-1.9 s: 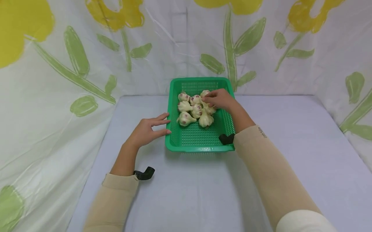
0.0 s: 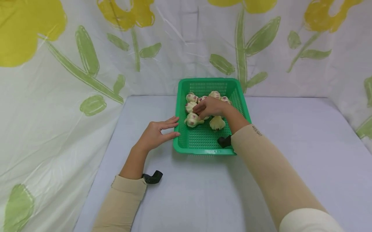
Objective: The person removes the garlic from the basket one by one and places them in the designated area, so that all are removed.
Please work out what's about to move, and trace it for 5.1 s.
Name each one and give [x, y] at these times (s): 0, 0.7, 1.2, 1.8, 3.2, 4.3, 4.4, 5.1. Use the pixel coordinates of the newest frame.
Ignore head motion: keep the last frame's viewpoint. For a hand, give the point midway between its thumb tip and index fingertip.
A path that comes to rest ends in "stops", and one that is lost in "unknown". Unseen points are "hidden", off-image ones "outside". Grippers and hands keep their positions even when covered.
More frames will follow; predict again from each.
white garlic bulb with purple streaks: [192, 120] [192, 120] [192, 120] [192, 124] [191, 123] [191, 115] [191, 113] [199, 97]
right hand: [193, 114] [189, 115] [190, 116] [189, 120] [188, 121] [188, 113] [189, 112] [198, 96]

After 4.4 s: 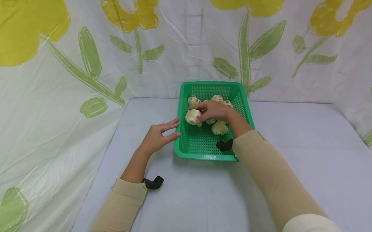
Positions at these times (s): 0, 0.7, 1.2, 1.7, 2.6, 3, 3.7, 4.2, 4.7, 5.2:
white garlic bulb with purple streaks: [194, 117] [202, 100] [218, 92] [241, 90] [273, 92] [272, 100] [268, 110] [266, 112] stops
right hand: [191, 115] [200, 98] [217, 91] [241, 88] [272, 92] [270, 100] [265, 108] [264, 112] stops

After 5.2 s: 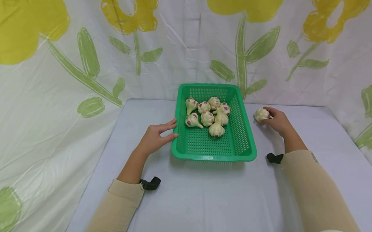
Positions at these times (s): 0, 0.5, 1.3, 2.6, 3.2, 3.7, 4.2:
right hand: [259, 114] [259, 114] [259, 114] [261, 105] [247, 101] [232, 96] [208, 102]

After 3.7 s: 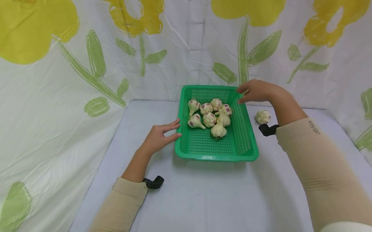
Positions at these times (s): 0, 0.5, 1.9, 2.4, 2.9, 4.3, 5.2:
right hand: [234, 97] [211, 103] [202, 114] [204, 117] [204, 119] [203, 119] [202, 115]

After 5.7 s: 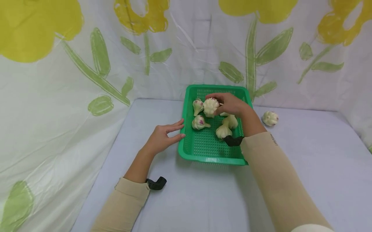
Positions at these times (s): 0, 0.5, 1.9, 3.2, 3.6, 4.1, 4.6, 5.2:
white garlic bulb with purple streaks: [211, 107] [215, 99] [280, 93] [296, 114] [294, 117] [291, 121] [289, 123] [288, 122]
right hand: [207, 106] [211, 98] [275, 91] [290, 112] [290, 117] [287, 122] stops

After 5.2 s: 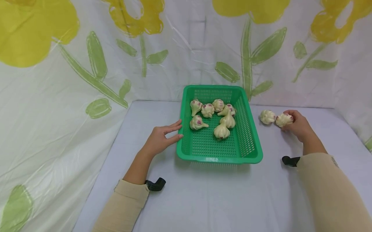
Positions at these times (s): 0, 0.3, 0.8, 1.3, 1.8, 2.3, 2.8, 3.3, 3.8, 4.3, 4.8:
right hand: [281, 121] [281, 120] [281, 120] [280, 120] [280, 119] [282, 116] [284, 111] [281, 103] [263, 93] [242, 85] [216, 90]

